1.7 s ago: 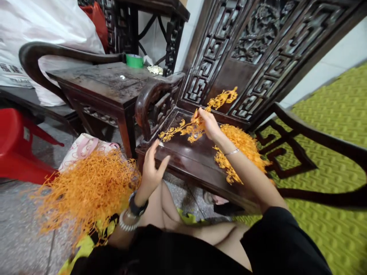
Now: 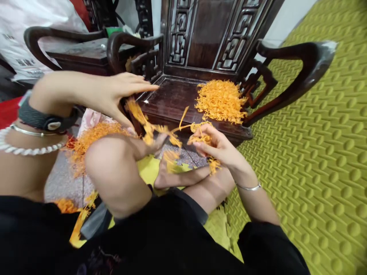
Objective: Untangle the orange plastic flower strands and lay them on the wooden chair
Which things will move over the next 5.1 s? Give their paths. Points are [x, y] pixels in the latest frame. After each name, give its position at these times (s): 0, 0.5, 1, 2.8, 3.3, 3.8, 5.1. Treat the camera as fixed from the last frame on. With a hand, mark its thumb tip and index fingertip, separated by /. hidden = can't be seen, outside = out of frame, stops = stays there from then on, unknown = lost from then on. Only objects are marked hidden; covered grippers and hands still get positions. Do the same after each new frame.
orange plastic flower strand: [171, 137] [192, 138] [182, 141] [205, 139] [200, 133] [186, 125] [199, 130]
left hand: [140, 115]/[149, 87] [198, 112]/[207, 111] [203, 123]/[189, 128] [199, 131]/[186, 136] [190, 116]/[179, 125] [186, 105]/[176, 113] [201, 98]/[189, 109]
right hand: [195, 145]/[198, 141] [236, 112]/[204, 112] [200, 112]/[193, 107] [292, 95]/[270, 129] unknown

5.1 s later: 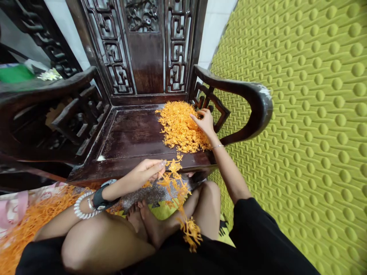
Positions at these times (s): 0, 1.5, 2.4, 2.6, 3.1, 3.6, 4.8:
orange plastic flower strand: [178, 191] [161, 211] [171, 213] [170, 204] [175, 169] [184, 189] [183, 200]
left hand: [167, 162]/[157, 176] [163, 187]/[148, 200] [165, 205]/[153, 215] [163, 186]/[155, 203] [164, 169]/[169, 173] [167, 170]/[155, 185] [173, 172]/[173, 166]
right hand: [191, 114]/[195, 112] [333, 170]/[286, 182] [199, 102]/[197, 101] [186, 110]/[188, 111] [187, 142]/[175, 144] [179, 184]/[190, 196] [184, 163]/[172, 162]

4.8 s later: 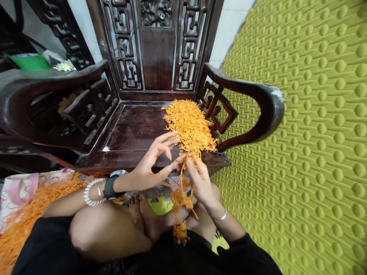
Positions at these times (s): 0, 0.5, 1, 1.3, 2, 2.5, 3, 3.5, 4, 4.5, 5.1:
orange plastic flower strand: [182, 195] [176, 177] [170, 174] [177, 168] [186, 182] [163, 176] [161, 160] [157, 172] [156, 174] [164, 184] [180, 183]
left hand: [174, 167]/[175, 161] [186, 167]/[174, 178] [172, 166]/[160, 181] [179, 165]/[166, 179] [182, 182]/[167, 192] [167, 166]/[154, 182] [163, 149]/[163, 158] [167, 147]/[177, 143] [167, 148]/[176, 135] [172, 156]/[176, 139] [185, 191]/[196, 178]
right hand: [186, 160]/[175, 158] [202, 151]/[201, 168] [307, 161]/[251, 172] [200, 162]/[192, 152] [238, 146]/[225, 165] [231, 106]/[220, 121] [195, 111]/[199, 110] [166, 180]/[167, 155] [168, 183]/[168, 185] [165, 177]/[176, 163] [208, 159]/[200, 159]

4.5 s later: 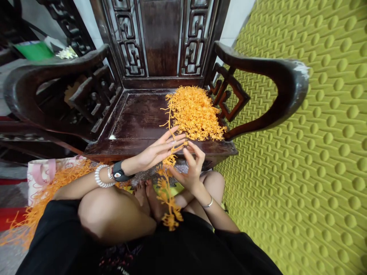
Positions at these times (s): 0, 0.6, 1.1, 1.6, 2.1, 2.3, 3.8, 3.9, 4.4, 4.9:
orange plastic flower strand: [168, 170] [184, 170] [195, 165] [192, 175] [202, 177] [176, 158] [148, 159] [149, 158] [153, 163] [169, 173]
left hand: [176, 143]/[181, 126] [189, 177]/[200, 166] [183, 152]/[188, 151] [195, 172]/[201, 174] [196, 185]/[197, 186] [185, 168]/[187, 169] [162, 144]/[155, 156] [163, 142]/[160, 153] [168, 152]/[154, 157] [178, 151]/[180, 155]
right hand: [170, 164]/[180, 150] [214, 146]/[205, 146] [231, 136]/[229, 140] [239, 131]/[230, 140] [242, 147]/[211, 144] [228, 165]/[199, 154] [203, 104]/[207, 94] [203, 102]/[208, 90] [163, 139]/[168, 122] [190, 130]/[177, 135]

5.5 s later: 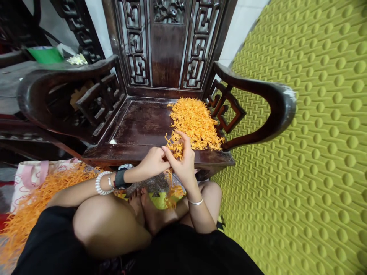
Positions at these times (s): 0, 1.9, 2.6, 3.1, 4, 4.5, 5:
orange plastic flower strand: [172, 164] [155, 182] [161, 173] [159, 188] [171, 175] stops
left hand: [171, 163]/[166, 165] [174, 167]/[157, 176] [178, 170]/[168, 181] [176, 169]/[167, 182] [178, 171]/[173, 175] [176, 172]/[169, 175] [175, 168]/[169, 173]
right hand: [165, 148]/[176, 132] [220, 123]/[217, 126] [187, 134]/[179, 134] [194, 144]/[182, 156] [174, 147]/[196, 133] [189, 138]/[188, 141] [215, 133]/[198, 138]

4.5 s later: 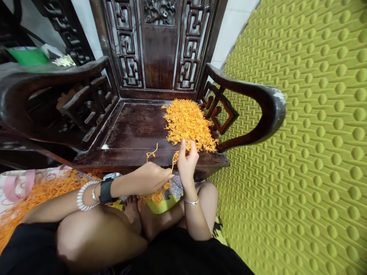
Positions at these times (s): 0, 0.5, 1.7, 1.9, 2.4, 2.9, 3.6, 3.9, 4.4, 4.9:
orange plastic flower strand: [167, 177] [166, 177] [140, 182] [149, 184] [150, 181] [149, 186] [140, 180] [161, 169] [175, 153] [171, 167]
left hand: [171, 177]/[164, 181] [170, 173]/[164, 178] [155, 176]/[142, 187] [159, 174]/[145, 183] [165, 174]/[155, 182] [168, 180]/[160, 186] [161, 156]/[152, 170] [168, 153]/[164, 154] [173, 148]/[174, 148] [175, 159]/[177, 151]
right hand: [184, 141]/[183, 144] [209, 136]/[193, 142] [310, 161]/[267, 176] [237, 128]/[223, 145] [203, 118]/[203, 127] [169, 169]/[167, 164] [297, 142]/[271, 139] [225, 131]/[225, 124] [203, 136]/[202, 128] [176, 156]/[168, 162]

